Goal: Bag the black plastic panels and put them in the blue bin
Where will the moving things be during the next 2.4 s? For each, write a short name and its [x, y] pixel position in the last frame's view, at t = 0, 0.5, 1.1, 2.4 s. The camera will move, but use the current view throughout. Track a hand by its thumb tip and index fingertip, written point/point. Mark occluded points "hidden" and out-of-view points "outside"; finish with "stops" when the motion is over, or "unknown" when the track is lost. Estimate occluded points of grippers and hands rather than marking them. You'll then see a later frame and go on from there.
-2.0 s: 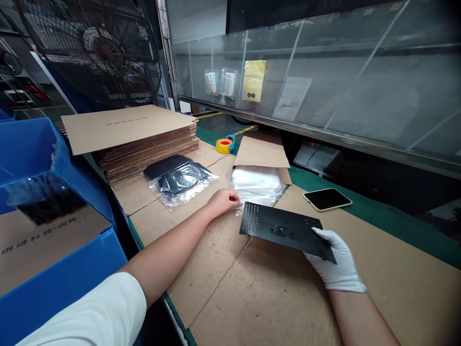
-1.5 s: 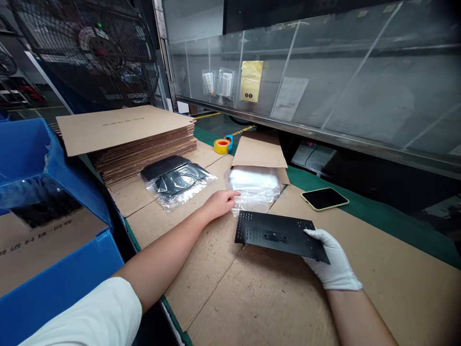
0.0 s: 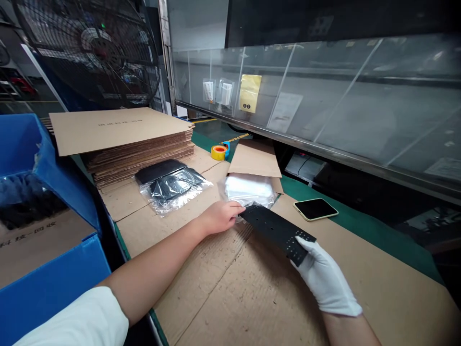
black perforated plastic panel: [276, 231] [268, 228] [254, 220] [275, 213]
clear plastic bag: [247, 196] [239, 197] [243, 210] [265, 217]
left hand: [234, 217]/[247, 211] [234, 218]/[246, 209] [247, 241]/[266, 237] [256, 227]/[249, 250]
right hand: [297, 237]/[297, 228] [289, 238]/[286, 226] [273, 239]/[271, 226] [305, 235]/[303, 217]

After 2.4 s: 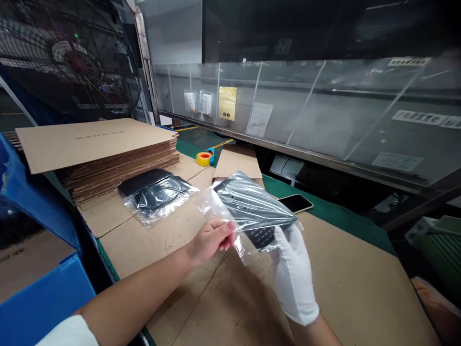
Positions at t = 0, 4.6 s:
black perforated plastic panel: [254, 209] [177, 212]
clear plastic bag: [245, 213] [175, 215]
left hand: [236, 222]/[232, 245] [161, 278]/[174, 241]
right hand: [278, 225]/[277, 209] [432, 271]/[421, 257]

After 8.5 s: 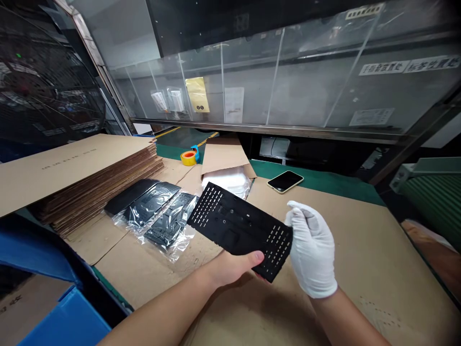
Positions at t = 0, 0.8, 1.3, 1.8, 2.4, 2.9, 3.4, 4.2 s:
left hand: [262, 255]/[271, 259] [266, 260]/[275, 265] [259, 255]/[263, 239] [264, 260]/[270, 248] [264, 258]/[272, 254] [265, 258]/[275, 268] [262, 255]/[271, 267] [258, 249]/[265, 246]
right hand: [292, 211]/[288, 206] [295, 213]/[288, 207] [284, 211]/[277, 215] [306, 216]/[287, 233] [297, 212]/[284, 229] stops

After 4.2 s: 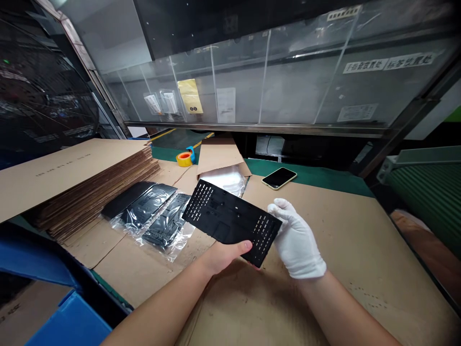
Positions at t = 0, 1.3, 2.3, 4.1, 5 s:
black perforated plastic panel: [232, 222] [236, 230] [237, 230] [279, 234] [278, 239]
left hand: [252, 243]/[259, 240] [259, 251]/[266, 270] [258, 249]/[268, 258] [229, 227]/[229, 231] [230, 231]/[233, 235]

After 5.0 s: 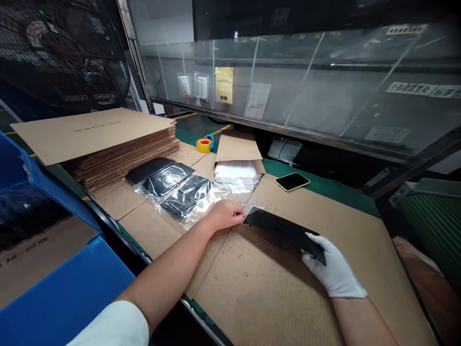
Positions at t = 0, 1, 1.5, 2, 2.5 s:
black perforated plastic panel: [285, 232] [271, 225] [268, 225] [265, 226] [255, 232]
clear plastic bag: [218, 202] [229, 199] [229, 200] [237, 205] [245, 232]
left hand: [242, 216]/[243, 220] [244, 216]/[243, 212] [245, 219]/[242, 220] [258, 228]/[249, 231] [257, 209]/[263, 200]
right hand: [303, 253]/[309, 234] [289, 237]/[286, 225] [288, 238]/[284, 226] [286, 236]/[284, 228] [273, 240]/[265, 224]

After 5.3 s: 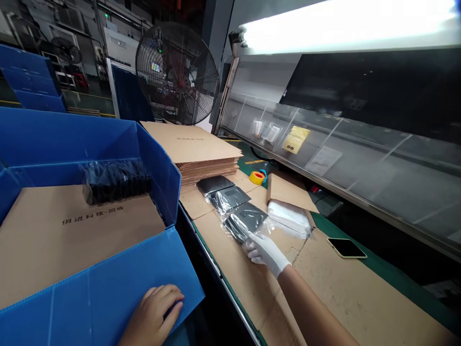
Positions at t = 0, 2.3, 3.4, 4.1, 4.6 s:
black perforated plastic panel: [245, 222] [257, 216] stops
clear plastic bag: [245, 224] [255, 219] stops
black perforated plastic panel: hidden [339, 258] [319, 249] stops
left hand: [181, 303]/[186, 301] [300, 244]/[306, 246] [294, 220]/[310, 230] [293, 221]/[309, 231] [293, 221]/[303, 227]
right hand: [248, 230]/[246, 236] [382, 272]/[365, 264] [352, 274]/[354, 276] [354, 274]/[355, 276] [357, 275]/[361, 279]

